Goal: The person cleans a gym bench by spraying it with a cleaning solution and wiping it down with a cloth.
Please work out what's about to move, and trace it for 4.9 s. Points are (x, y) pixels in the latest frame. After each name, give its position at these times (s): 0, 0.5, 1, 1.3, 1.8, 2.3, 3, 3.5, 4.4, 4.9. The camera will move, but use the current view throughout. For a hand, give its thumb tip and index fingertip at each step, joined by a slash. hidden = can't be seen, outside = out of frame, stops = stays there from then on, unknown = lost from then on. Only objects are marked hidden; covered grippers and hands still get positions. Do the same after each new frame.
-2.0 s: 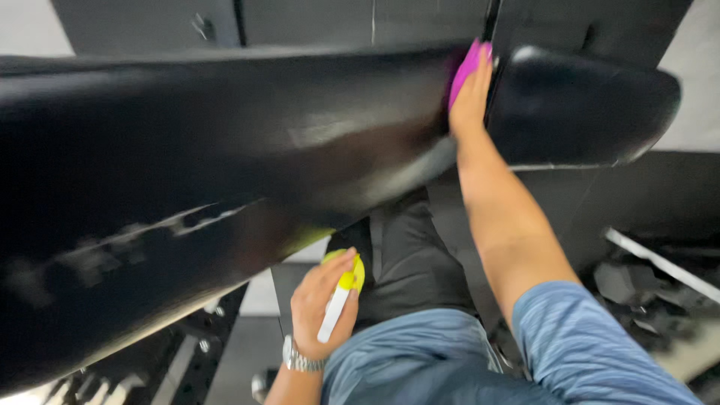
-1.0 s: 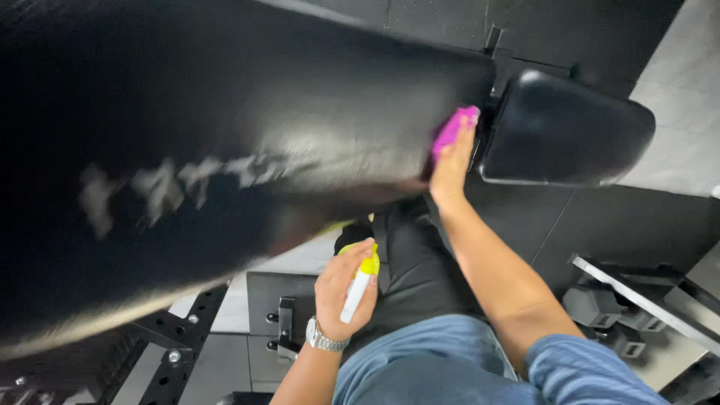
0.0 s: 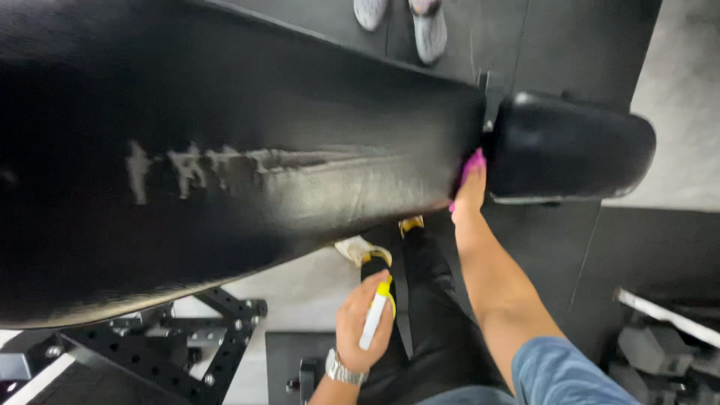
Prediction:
magenta cleaning cloth: (470, 173) (370, 223) (158, 242) (142, 279) (133, 257) (13, 223) (62, 241) (30, 204) (156, 215) (167, 221)
yellow and white spray bottle: (378, 308) (294, 345) outside outside outside outside outside outside outside outside
left hand: (389, 307)/(387, 282) (300, 336)/(289, 312) (195, 399)/(176, 385) outside/(155, 396) outside/(199, 387) outside/(200, 395) outside/(226, 387) outside/(238, 391) outside/(230, 403) outside/(201, 394)
right hand: (476, 164)/(481, 149) (397, 213)/(372, 182) (186, 233)/(180, 264) (158, 248)/(127, 279) (186, 289)/(101, 255) (53, 251)/outside (112, 268)/(33, 228) (92, 238)/outside (175, 238)/(112, 199) (193, 244)/(147, 206)

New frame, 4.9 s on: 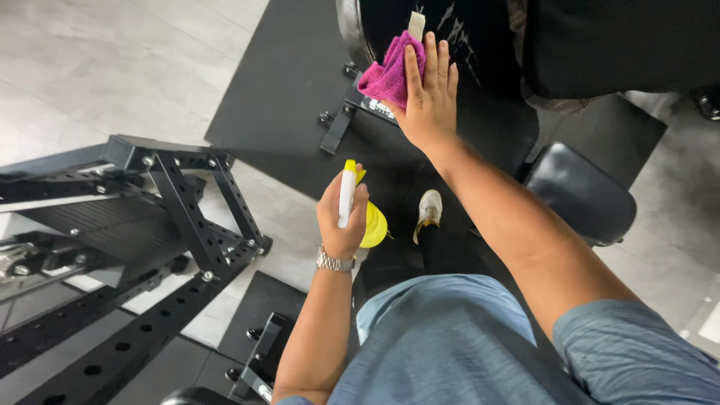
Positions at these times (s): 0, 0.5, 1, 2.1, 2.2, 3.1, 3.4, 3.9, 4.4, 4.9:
magenta cleaning cloth: (393, 72) (400, 81) (388, 62) (543, 270) (553, 286) (508, 160) (439, 133) (431, 139) (562, 158) (511, 173)
yellow and white spray bottle: (359, 209) (370, 189) (373, 188) (564, 250) (612, 264) (427, 206) (383, 219) (397, 236) (485, 220) (450, 265)
left hand: (362, 195)/(363, 175) (377, 171)/(361, 139) (380, 170)/(371, 144) (572, 264)/(590, 245) (622, 277)/(647, 255) (438, 204)/(443, 181) (395, 212)/(388, 190) (401, 225)/(392, 208) (494, 210)/(490, 187) (455, 253)/(445, 235)
right hand: (377, 102)/(410, 50) (389, 109)/(415, 63) (362, 95)/(402, 28) (537, 288)/(551, 266) (544, 299)/(562, 284) (539, 141)/(493, 128) (465, 107)/(422, 105) (475, 111)/(429, 116) (603, 128)/(554, 136) (545, 130)/(500, 140)

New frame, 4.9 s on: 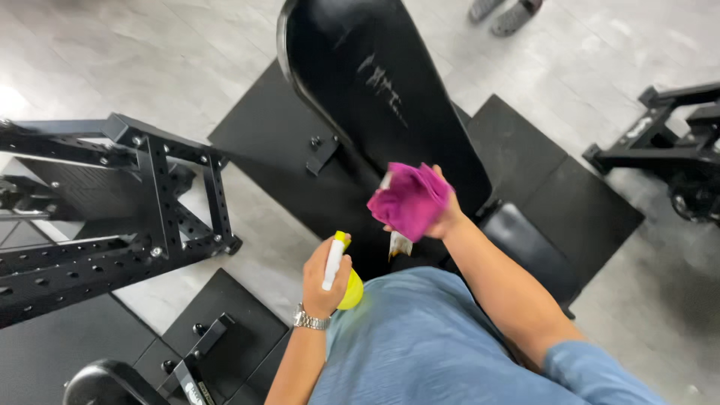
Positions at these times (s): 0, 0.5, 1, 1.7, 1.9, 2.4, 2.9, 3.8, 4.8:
magenta cleaning cloth: (409, 200) (312, 242) (275, 259) (281, 319) (298, 327) (265, 355) (268, 269) (273, 230) (555, 336)
yellow and white spray bottle: (341, 271) (297, 323) (341, 332) (359, 401) outside outside (321, 397) (279, 321) (440, 336)
left hand: (348, 262)/(343, 243) (303, 310)/(290, 298) (336, 314)/(318, 313) (355, 387)/(335, 385) (348, 400)/(332, 389) outside (324, 386)/(308, 378) (286, 315)/(281, 298) (448, 342)/(459, 323)
right hand: (441, 169)/(404, 170) (320, 209)/(297, 231) (258, 218)/(254, 247) (270, 286)/(274, 337) (279, 305)/(276, 352) (262, 317)/(259, 351) (254, 241)/(253, 282) (284, 214)/(249, 237) (561, 341)/(558, 324)

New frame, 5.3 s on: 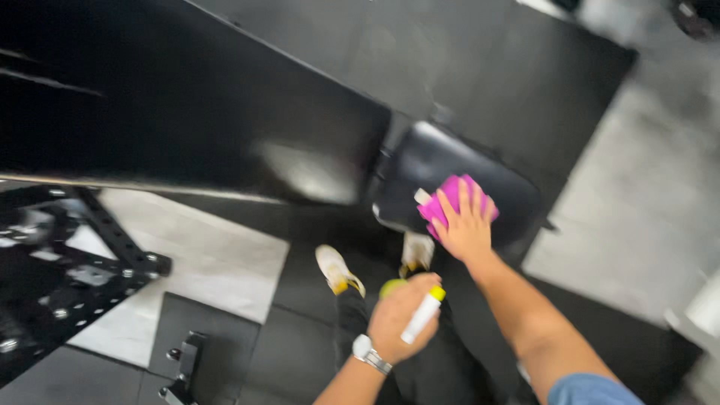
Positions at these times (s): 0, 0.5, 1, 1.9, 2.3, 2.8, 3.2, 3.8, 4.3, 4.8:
magenta cleaning cloth: (454, 202) (433, 177) (439, 176) (450, 196) (431, 154) (435, 152) (505, 190) (430, 169) (487, 180) (511, 229)
yellow and white spray bottle: (412, 308) (377, 277) (409, 274) (407, 266) (410, 266) (430, 265) (428, 269) (417, 278) (418, 276) (409, 288)
left hand: (435, 319)/(439, 289) (402, 280)/(404, 256) (444, 296)/(453, 275) (419, 275)/(431, 224) (423, 278)/(417, 222) (443, 279)/(461, 214) (455, 277)/(464, 226) (447, 295)/(453, 265) (437, 291)/(461, 263) (421, 313)/(448, 290)
right hand: (433, 225)/(439, 194) (410, 202)/(417, 166) (420, 198)/(428, 163) (432, 225)/(432, 191) (414, 180)/(421, 148) (414, 172)/(420, 141) (489, 196)/(510, 173) (404, 198)/(404, 166) (472, 188)/(489, 168) (497, 229)/(529, 223)

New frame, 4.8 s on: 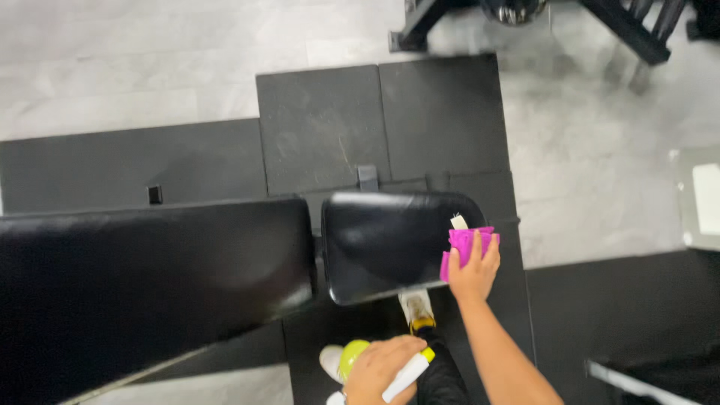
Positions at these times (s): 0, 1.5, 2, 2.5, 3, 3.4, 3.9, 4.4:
magenta cleaning cloth: (468, 250) (385, 208) (481, 256) (396, 281) (337, 316) (392, 252) (339, 209) (373, 349)
yellow and white spray bottle: (387, 369) (402, 358) (421, 380) outside outside outside (361, 403) outside
left hand: (412, 393)/(427, 351) (425, 362)/(422, 326) (449, 388)/(452, 353) outside/(335, 395) outside/(274, 397) (326, 398)/(323, 371) (372, 390)/(363, 368) outside
right hand: (456, 255)/(480, 236) (377, 212)/(394, 204) (481, 254)/(489, 249) (406, 280)/(414, 300) (339, 302)/(327, 308) (378, 275)/(388, 240) (330, 239)/(332, 215) (363, 365)/(368, 350)

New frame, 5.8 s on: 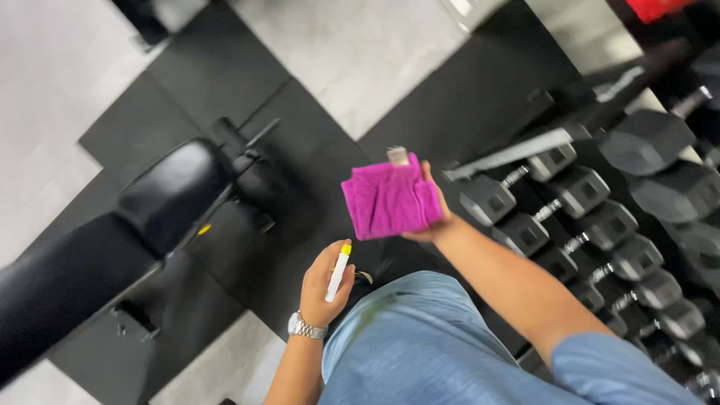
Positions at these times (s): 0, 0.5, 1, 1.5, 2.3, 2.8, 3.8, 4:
magenta cleaning cloth: (391, 199) (383, 149) (338, 178) (311, 186) (284, 132) (275, 89) (231, 48) (225, 72)
yellow and white spray bottle: (339, 272) (367, 273) (332, 284) (293, 263) (200, 187) (212, 154) (182, 144) (198, 158)
left hand: (352, 274)/(349, 250) (379, 273)/(374, 250) (343, 279)/(334, 259) (305, 262)/(297, 239) (209, 191)/(207, 164) (221, 155)/(221, 134) (193, 140)/(179, 120) (208, 153)/(194, 134)
right hand: (428, 173)/(388, 175) (417, 130)/(375, 140) (366, 136)/(326, 151) (318, 156)/(293, 156) (273, 113)/(262, 129) (254, 80)/(258, 99) (210, 37)/(220, 64) (204, 69)/(215, 91)

